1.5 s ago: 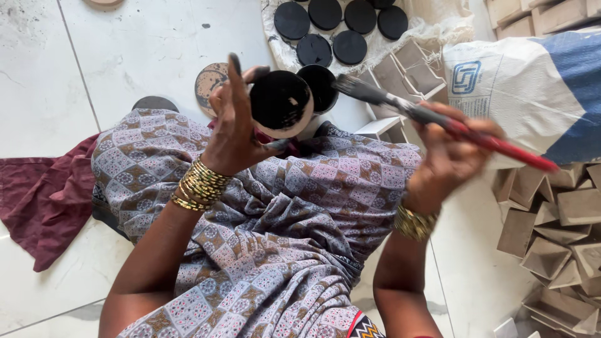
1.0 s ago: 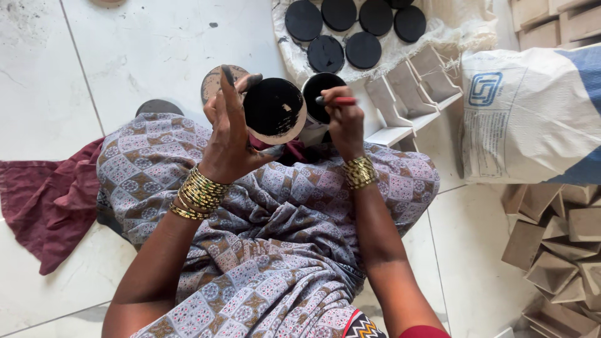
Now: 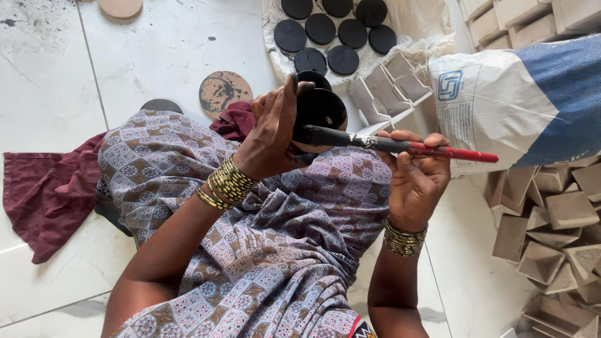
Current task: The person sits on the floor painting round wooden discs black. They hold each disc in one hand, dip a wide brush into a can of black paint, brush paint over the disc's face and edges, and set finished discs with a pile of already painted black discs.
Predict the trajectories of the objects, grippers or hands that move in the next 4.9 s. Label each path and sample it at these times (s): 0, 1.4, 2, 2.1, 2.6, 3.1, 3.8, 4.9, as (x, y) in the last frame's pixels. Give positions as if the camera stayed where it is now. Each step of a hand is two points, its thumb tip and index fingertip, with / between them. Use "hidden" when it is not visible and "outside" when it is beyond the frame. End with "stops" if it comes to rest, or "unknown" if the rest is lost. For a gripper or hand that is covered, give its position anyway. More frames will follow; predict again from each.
black-painted wooden disc: (320, 115) (323, 117) (324, 120) (323, 120) (321, 122) (319, 123) (311, 123) (300, 106)
red-handled paintbrush: (396, 146) (411, 148) (413, 148) (411, 147) (415, 153) (437, 154) (429, 159) (425, 176)
left hand: (315, 154)/(287, 78) (319, 152)/(296, 79) (319, 154)/(300, 82) (320, 153)/(300, 83) (319, 155)/(299, 84) (319, 160)/(297, 84) (309, 155)/(292, 82) (315, 152)/(247, 59)
right hand: (404, 153)/(429, 138) (413, 154)/(440, 142) (411, 154)/(438, 141) (407, 152)/(433, 142) (414, 160)/(441, 149) (435, 158)/(467, 149) (423, 157)/(460, 156) (420, 180)/(454, 182)

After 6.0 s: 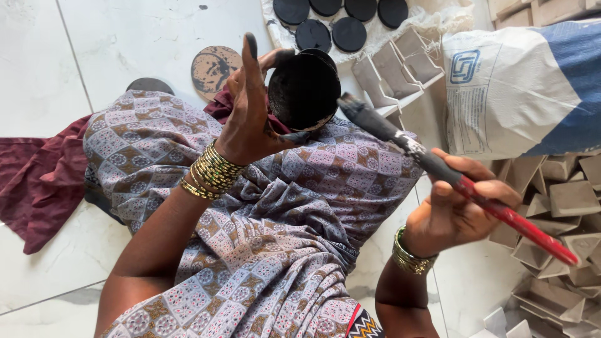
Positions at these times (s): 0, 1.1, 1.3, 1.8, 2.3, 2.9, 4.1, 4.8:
black-painted wooden disc: (304, 92) (308, 97) (311, 104) (315, 101) (276, 82) (269, 64) (317, 119) (316, 118)
red-handled paintbrush: (451, 177) (453, 153) (452, 137) (453, 152) (390, 77) (325, 67) (429, 130) (447, 133)
left hand: (317, 140)/(243, 42) (319, 142)/(259, 47) (318, 150)/(266, 54) (318, 147)/(271, 53) (292, 131)/(211, 33) (284, 116)/(210, 14) (309, 165)/(279, 62) (310, 164)/(281, 62)
right hand: (440, 182)/(476, 184) (443, 155)/(487, 154) (443, 142)/(483, 141) (443, 157)/(485, 160) (377, 76)/(397, 66) (313, 74)/(319, 63) (436, 139)/(474, 107) (455, 139)/(498, 110)

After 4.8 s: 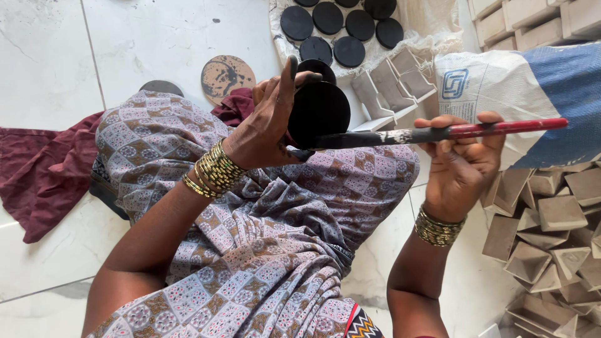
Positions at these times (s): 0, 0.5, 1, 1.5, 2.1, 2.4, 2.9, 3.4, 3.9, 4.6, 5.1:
black-painted wooden disc: (318, 114) (318, 112) (317, 111) (317, 111) (322, 117) (321, 118) (313, 110) (293, 80) (313, 104) (316, 109) (319, 110)
red-handled paintbrush: (437, 133) (452, 139) (460, 143) (465, 146) (426, 133) (420, 123) (427, 124) (428, 166) (406, 131) (394, 131) (403, 135)
left hand: (310, 160)/(289, 59) (313, 156)/(283, 58) (312, 155)/(283, 57) (312, 155)/(283, 58) (318, 158)/(293, 61) (314, 159)/(284, 63) (316, 150)/(271, 55) (313, 124)/(221, 30) (323, 149)/(260, 56) (322, 152)/(269, 57) (325, 154)/(270, 55)
right hand: (444, 139)/(482, 113) (454, 144)/(499, 122) (451, 147)/(502, 126) (458, 150)/(511, 133) (423, 138)/(461, 126) (428, 129)/(470, 118) (435, 135)/(480, 125) (436, 175)/(470, 171) (412, 143)/(451, 136) (402, 144)/(432, 134) (411, 146)/(443, 138)

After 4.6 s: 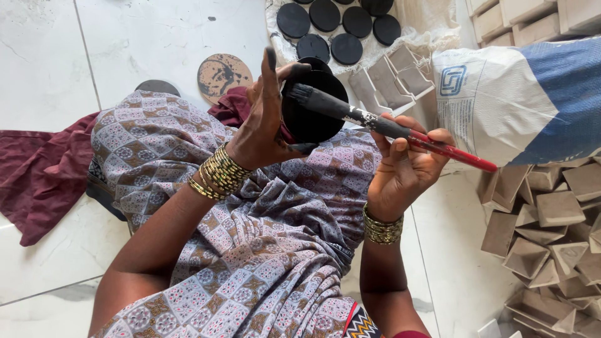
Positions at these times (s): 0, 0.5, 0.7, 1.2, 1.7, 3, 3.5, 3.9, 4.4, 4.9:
black-painted wooden disc: (314, 108) (317, 108) (304, 98) (306, 99) (298, 75) (313, 96) (289, 91) (269, 95) (273, 86) (304, 86)
red-handled paintbrush: (393, 129) (401, 133) (415, 135) (420, 132) (424, 147) (428, 132) (423, 114) (343, 82) (379, 92) (419, 145)
left hand: (320, 151)/(265, 56) (323, 153)/(266, 53) (317, 141)/(244, 46) (314, 148)/(242, 46) (281, 103)/(241, 59) (286, 113)/(280, 64) (267, 103)/(262, 63) (249, 99)/(245, 72) (255, 93)/(234, 72) (282, 99)/(256, 70)
right hand: (401, 142)/(431, 132) (410, 144)/(442, 135) (427, 146)/(461, 139) (429, 144)/(465, 141) (442, 166)/(464, 162) (442, 150)/(474, 147) (421, 123)/(453, 125) (330, 84)/(342, 76) (385, 93)/(403, 89) (422, 152)/(461, 152)

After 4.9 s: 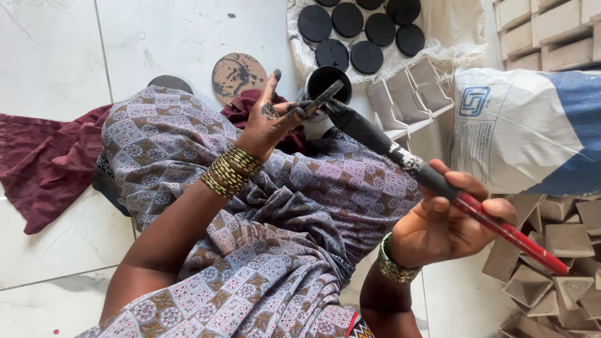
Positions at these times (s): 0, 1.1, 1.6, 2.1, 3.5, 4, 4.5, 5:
black-painted wooden disc: (321, 99) (328, 99) (321, 97) (297, 92) (331, 96) (331, 96) (330, 100) (314, 100)
red-handled paintbrush: (439, 185) (413, 206) (427, 207) (358, 99) (422, 189) (420, 196) (432, 195) (431, 141)
left hand: (298, 112)/(273, 76) (306, 113)/(279, 77) (300, 110)/(278, 83) (277, 95)/(255, 83) (313, 109)/(284, 82) (312, 113)/(282, 81) (317, 115)/(285, 78) (292, 101)/(284, 89)
right hand: (443, 194)/(483, 197) (405, 209)/(449, 217) (414, 207)/(462, 214) (347, 102)/(358, 94) (424, 201)/(462, 203) (419, 198)/(453, 209) (426, 199)/(466, 208) (422, 139)/(454, 144)

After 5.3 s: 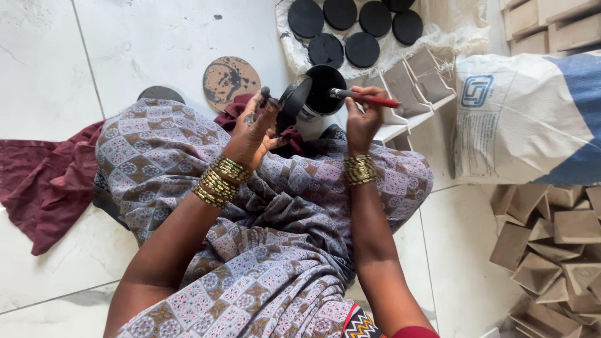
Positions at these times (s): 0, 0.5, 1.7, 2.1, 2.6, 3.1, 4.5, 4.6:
black-painted wooden disc: (292, 103) (287, 95) (317, 93) (318, 92) (315, 96) (310, 103) (300, 99) (303, 100)
red-handled paintbrush: (360, 97) (385, 112) (414, 195) (415, 195) (414, 201) (413, 207) (384, 224) (379, 216)
left hand: (270, 106)/(266, 91) (262, 100)/(259, 83) (302, 109)/(275, 79) (302, 108)/(279, 79) (299, 107)/(278, 79) (295, 116)/(277, 80) (285, 90)/(295, 93) (287, 95)/(296, 90)
right hand: (345, 94)/(362, 86) (394, 119)/(410, 116) (406, 199)/(446, 205) (405, 197)/(450, 201) (402, 203)/(442, 209) (400, 209)/(443, 215) (376, 234)/(408, 240) (368, 228)/(398, 235)

